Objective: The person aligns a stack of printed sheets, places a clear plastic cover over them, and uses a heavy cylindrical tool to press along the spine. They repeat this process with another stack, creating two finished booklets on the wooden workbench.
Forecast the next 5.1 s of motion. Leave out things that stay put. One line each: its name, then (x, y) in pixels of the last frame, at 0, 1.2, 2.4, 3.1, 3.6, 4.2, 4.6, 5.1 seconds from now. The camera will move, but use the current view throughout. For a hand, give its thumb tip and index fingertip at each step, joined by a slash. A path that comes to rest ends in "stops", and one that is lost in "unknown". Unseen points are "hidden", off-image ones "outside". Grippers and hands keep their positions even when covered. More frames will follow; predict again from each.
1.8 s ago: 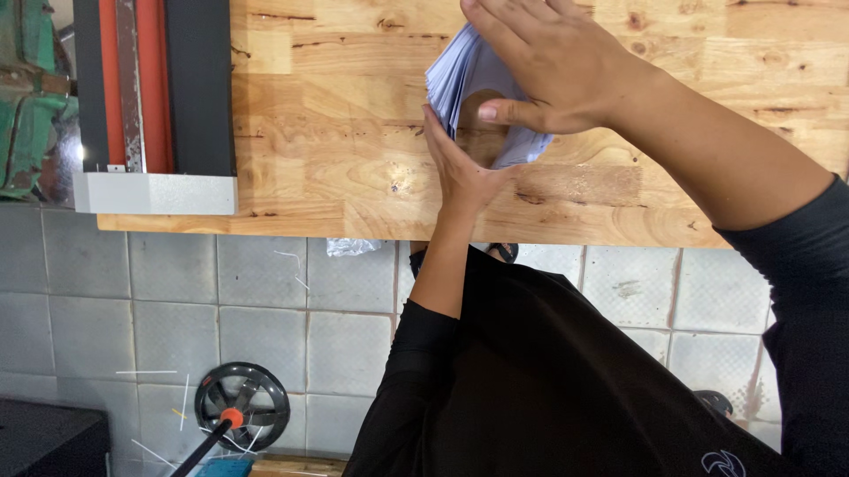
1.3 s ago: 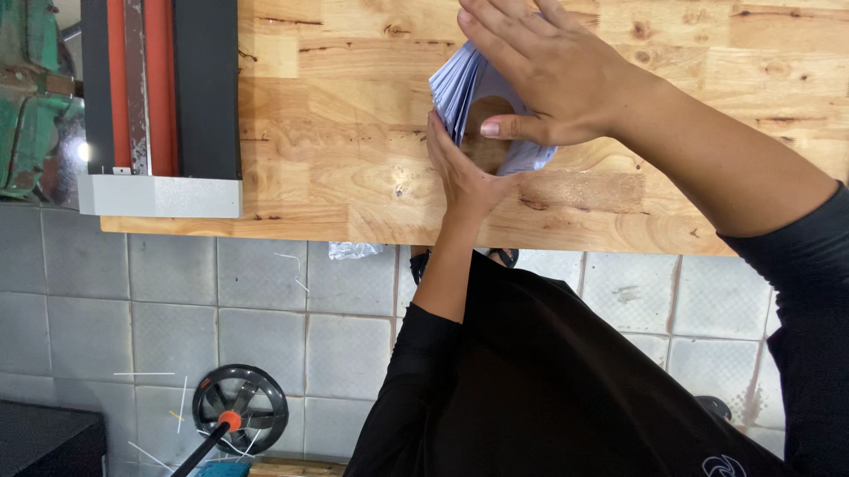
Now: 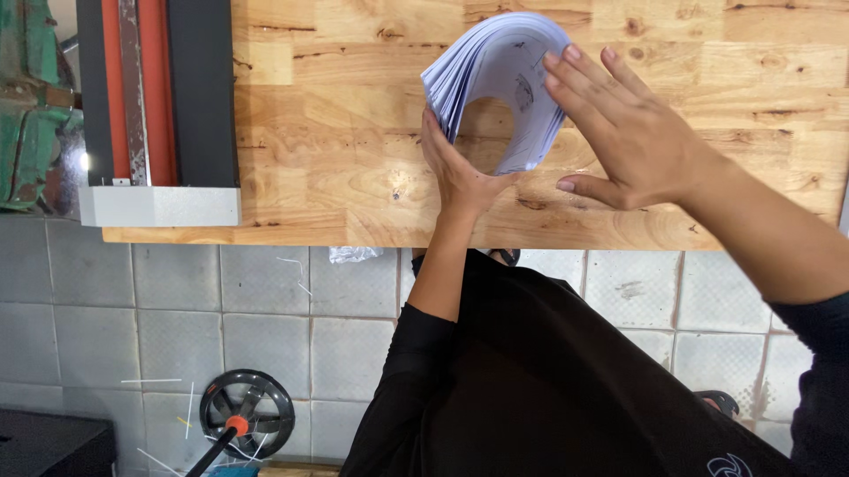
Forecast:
stack of printed white sheets: (499, 69) (508, 70) (511, 74) (506, 73) (556, 93) (542, 96) (539, 132) (525, 130)
left hand: (528, 168)/(429, 115) (526, 169)/(432, 115) (527, 171)/(430, 119) (526, 165)/(427, 126) (451, 116)/(436, 89) (439, 116)/(417, 95) (454, 139)/(432, 108) (442, 145)/(437, 133)
right hand: (557, 186)/(554, 79) (588, 183)/(554, 101) (560, 120)/outside (548, 177)/(610, 67) (619, 115)/(628, 100) (596, 140)/(615, 117) (591, 153)/(605, 130) (574, 156)/(582, 143)

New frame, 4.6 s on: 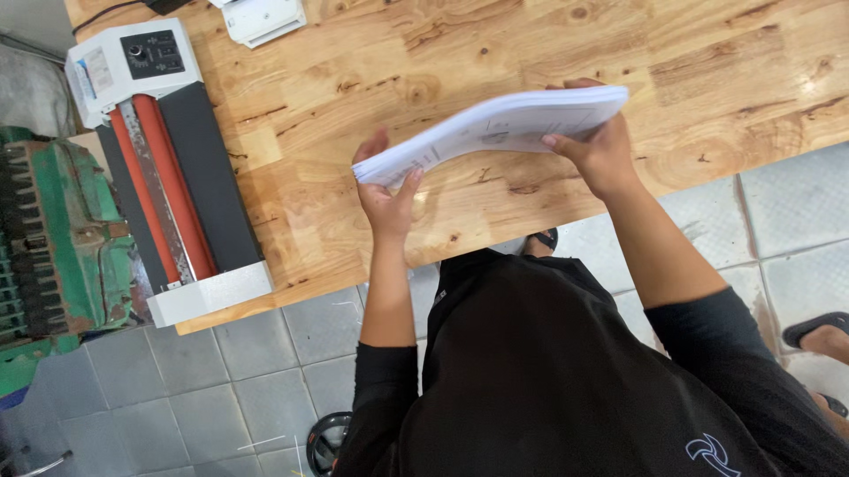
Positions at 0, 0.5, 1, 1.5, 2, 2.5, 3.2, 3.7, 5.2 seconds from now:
stack of printed white sheets: (491, 127) (486, 126) (465, 133) (484, 71) (489, 84) (491, 68) (490, 84) (482, 46) (474, 91)
left hand: (415, 161)/(387, 140) (417, 165)/(409, 155) (416, 166)/(408, 154) (358, 137)/(320, 63) (455, 109)/(429, 79) (428, 87)/(393, 65) (453, 108)/(405, 76) (418, 93)/(398, 77) (432, 113)/(418, 96)
right hand: (549, 129)/(556, 103) (540, 136)/(545, 120) (515, 139)/(514, 39) (560, 71)/(557, 45) (526, 91)/(534, 70) (528, 69)/(542, 37) (523, 84)/(540, 46) (538, 64)/(554, 32) (501, 97)/(506, 72)

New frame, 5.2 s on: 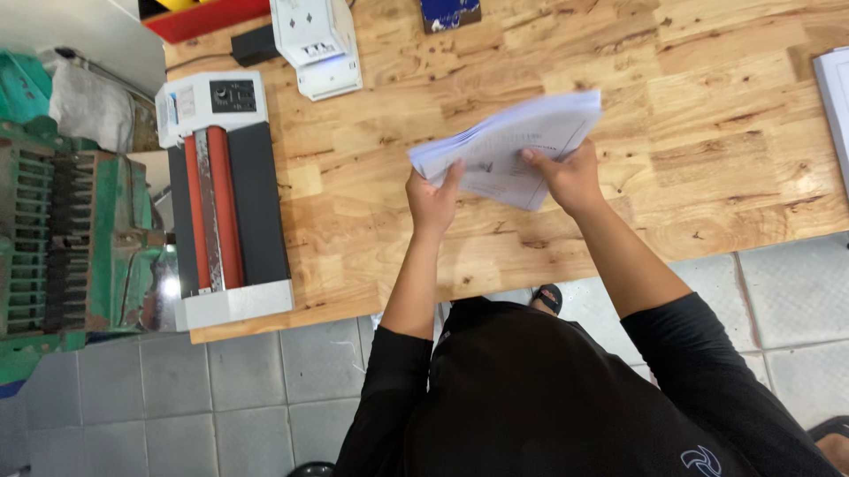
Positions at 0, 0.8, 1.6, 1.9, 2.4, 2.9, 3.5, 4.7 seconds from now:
stack of printed white sheets: (501, 148) (486, 129) (465, 159) (459, 166) (452, 168) (463, 148) (495, 160) (523, 196)
left hand: (465, 161)/(455, 147) (517, 202)/(445, 169) (511, 202)/(412, 170) (510, 200)/(412, 171) (508, 196)/(412, 169) (507, 194)/(411, 167) (395, 186)/(404, 164) (448, 220)/(440, 206)
right hand: (523, 156)/(529, 137) (465, 226)/(514, 165) (404, 115)/(423, 31) (403, 118)/(435, 38) (401, 132)/(427, 43) (465, 126)/(478, 80) (571, 151)/(572, 147) (556, 209)/(562, 192)

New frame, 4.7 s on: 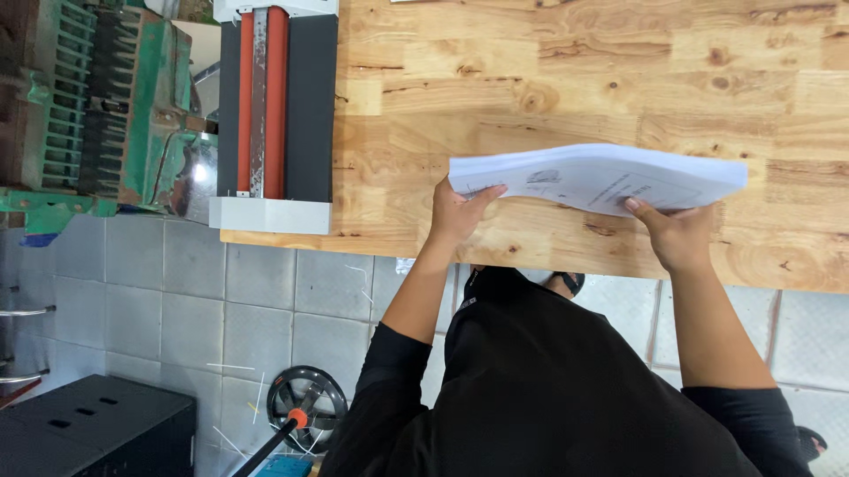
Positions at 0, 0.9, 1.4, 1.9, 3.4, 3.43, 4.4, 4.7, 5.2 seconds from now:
stack of printed white sheets: (594, 178) (600, 185) (600, 183) (602, 183) (506, 159) (505, 157) (573, 111) (613, 131) (587, 139)
left hand: (501, 186)/(495, 167) (505, 190)/(496, 175) (507, 192)/(498, 168) (508, 194)/(499, 170) (560, 196)/(513, 150) (560, 196)/(510, 149) (511, 122)/(505, 101) (545, 142)/(525, 116) (533, 163)/(528, 139)
right hand: (627, 201)/(640, 182) (635, 200)/(649, 179) (627, 200)/(638, 183) (638, 206)/(659, 181) (490, 186)/(503, 80) (491, 181)/(503, 81) (644, 143)/(647, 116) (640, 165)/(675, 135) (608, 169)/(626, 146)

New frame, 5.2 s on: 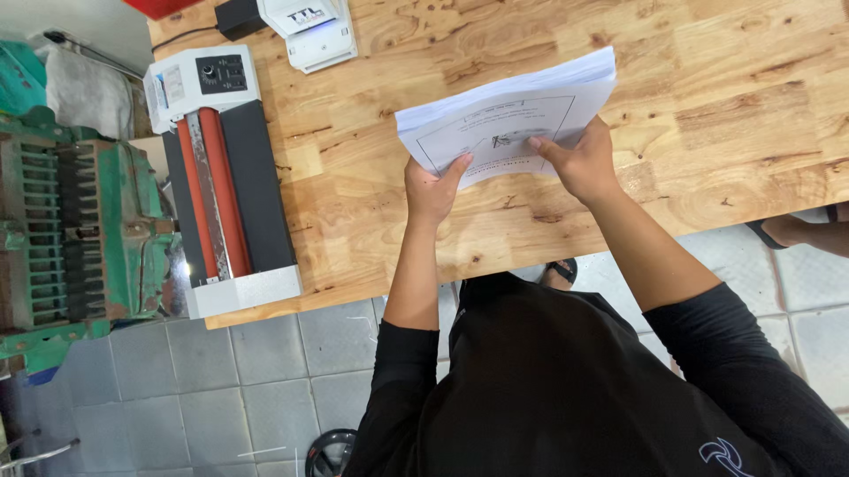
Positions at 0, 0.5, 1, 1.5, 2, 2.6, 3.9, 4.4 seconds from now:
stack of printed white sheets: (507, 122) (488, 139) (479, 148) (508, 139) (521, 152) (523, 153) (482, 113) (510, 105)
left hand: (468, 155)/(457, 136) (472, 151)/(461, 133) (343, 185)/(378, 145) (433, 176)/(421, 159) (447, 182)/(431, 164) (453, 187)/(429, 157) (402, 150)/(385, 128) (451, 138)/(436, 123)
right hand: (534, 142)/(543, 119) (507, 123)/(475, 73) (557, 113)/(557, 100) (562, 144)/(569, 119) (564, 156)/(571, 135) (562, 160)/(578, 119) (522, 112)/(523, 98) (528, 130)/(537, 118)

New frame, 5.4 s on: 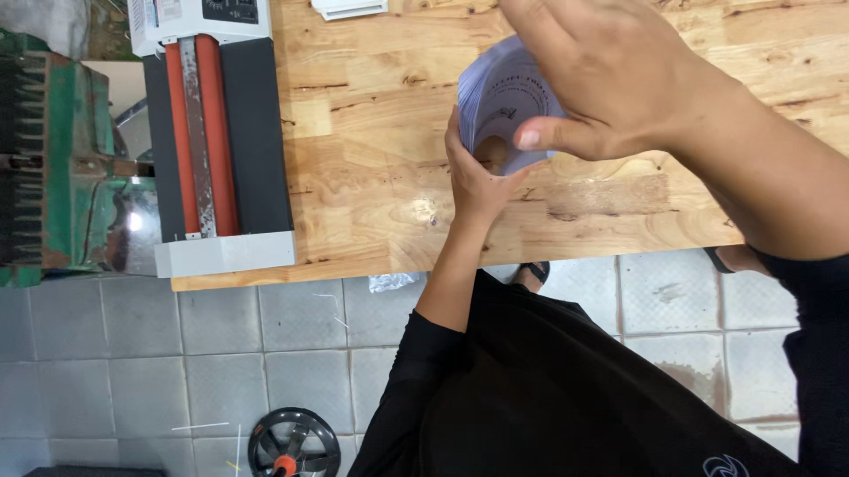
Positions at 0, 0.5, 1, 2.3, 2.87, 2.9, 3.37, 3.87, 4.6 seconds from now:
stack of printed white sheets: (509, 101) (520, 96) (540, 110) (552, 155) (547, 154) (547, 154) (544, 156) (546, 131) (608, 136)
left hand: (535, 159)/(451, 110) (535, 185)/(447, 94) (443, 129)/(442, 118) (460, 163)/(458, 151) (459, 165)/(452, 151) (459, 165)/(452, 152) (462, 166)/(444, 141) (464, 153)/(454, 135) outside
right hand: (499, 150)/(486, 7) (550, 56)/(556, 44) (613, 125)/(618, 110) (581, 170)/(587, 155) (571, 171)/(579, 154) (571, 172)/(579, 155) (568, 169)/(578, 146) (583, 154)/(589, 140) (658, 140)/(667, 132)

